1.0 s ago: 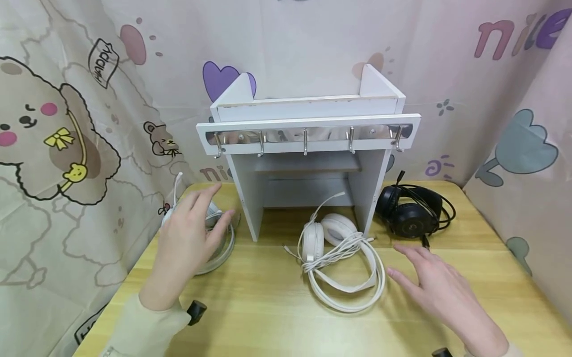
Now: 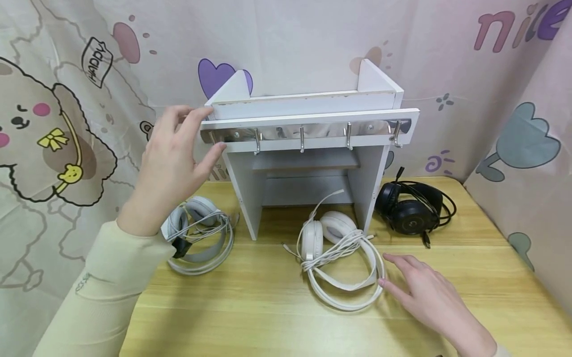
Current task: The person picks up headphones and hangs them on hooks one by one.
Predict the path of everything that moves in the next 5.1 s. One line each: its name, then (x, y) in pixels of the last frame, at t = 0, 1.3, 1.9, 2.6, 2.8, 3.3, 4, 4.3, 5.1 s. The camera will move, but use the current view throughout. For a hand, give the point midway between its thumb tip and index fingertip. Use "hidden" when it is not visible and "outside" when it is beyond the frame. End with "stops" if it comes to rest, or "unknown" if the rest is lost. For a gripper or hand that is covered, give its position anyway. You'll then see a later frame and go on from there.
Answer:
left hand: (211, 125) (220, 116) (221, 117) (224, 120) (222, 124) (224, 115) stops

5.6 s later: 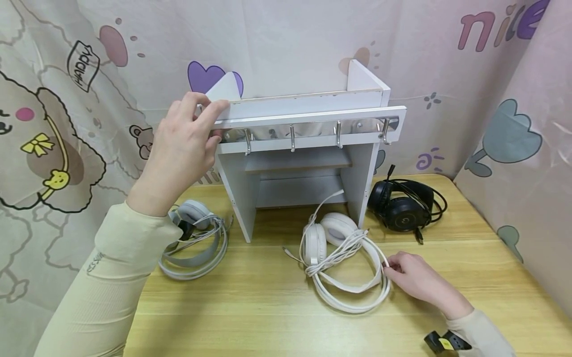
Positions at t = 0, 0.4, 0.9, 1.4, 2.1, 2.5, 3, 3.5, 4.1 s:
white headphones: (344, 257) (348, 258) (350, 254) (357, 256) (365, 257) (373, 258) (383, 256) (390, 253) (399, 250)
right hand: (379, 274) (384, 266) (389, 257) (394, 258) (410, 253) (417, 243) (422, 227) (417, 214) (412, 207)

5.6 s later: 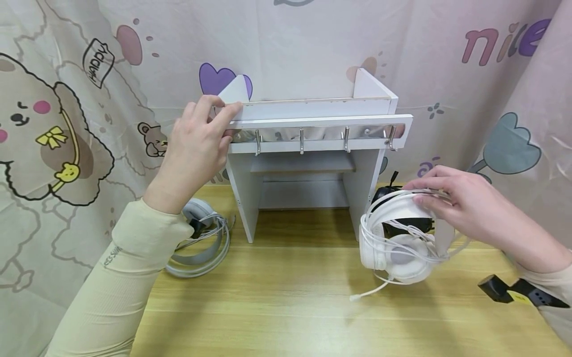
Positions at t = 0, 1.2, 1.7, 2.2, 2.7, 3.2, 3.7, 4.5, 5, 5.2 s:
white headphones: (407, 238) (395, 213) (383, 196) (374, 192) (368, 191) stops
right hand: (410, 195) (392, 163) (376, 145) (362, 141) (355, 145) (350, 149) (348, 151) (355, 155) (370, 157) (377, 156)

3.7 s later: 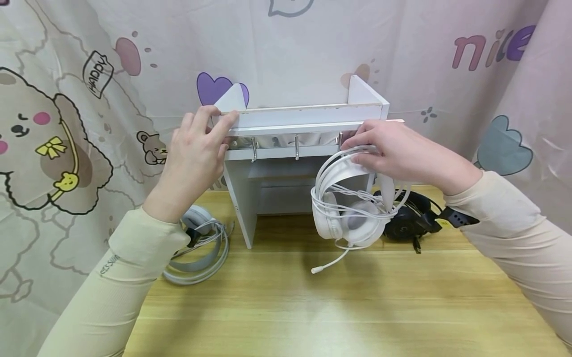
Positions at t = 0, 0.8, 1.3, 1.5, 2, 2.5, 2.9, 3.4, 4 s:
right hand: (342, 155) (348, 159) (363, 160) (370, 160) (390, 159) (404, 158) (415, 158) (436, 154) (449, 162)

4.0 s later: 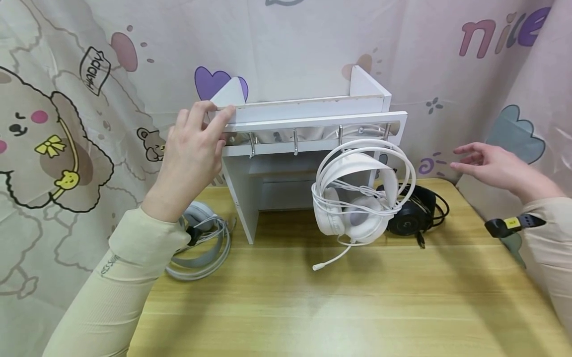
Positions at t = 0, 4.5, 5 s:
right hand: (454, 156) (440, 185) unknown

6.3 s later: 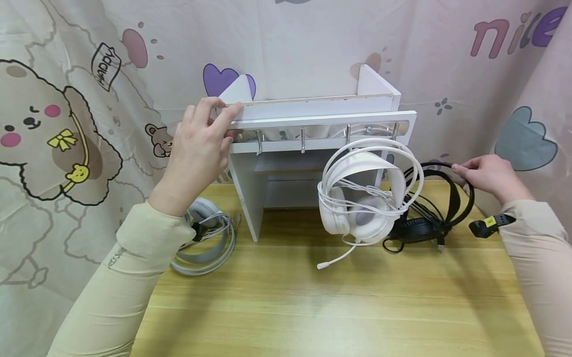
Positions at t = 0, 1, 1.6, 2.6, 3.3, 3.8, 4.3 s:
black headphones: (430, 205) (441, 208) (446, 207) (475, 209) (484, 214) (487, 222) (475, 232)
right hand: (461, 167) (479, 172) (482, 170) (501, 161) (524, 146) (535, 146) (523, 150)

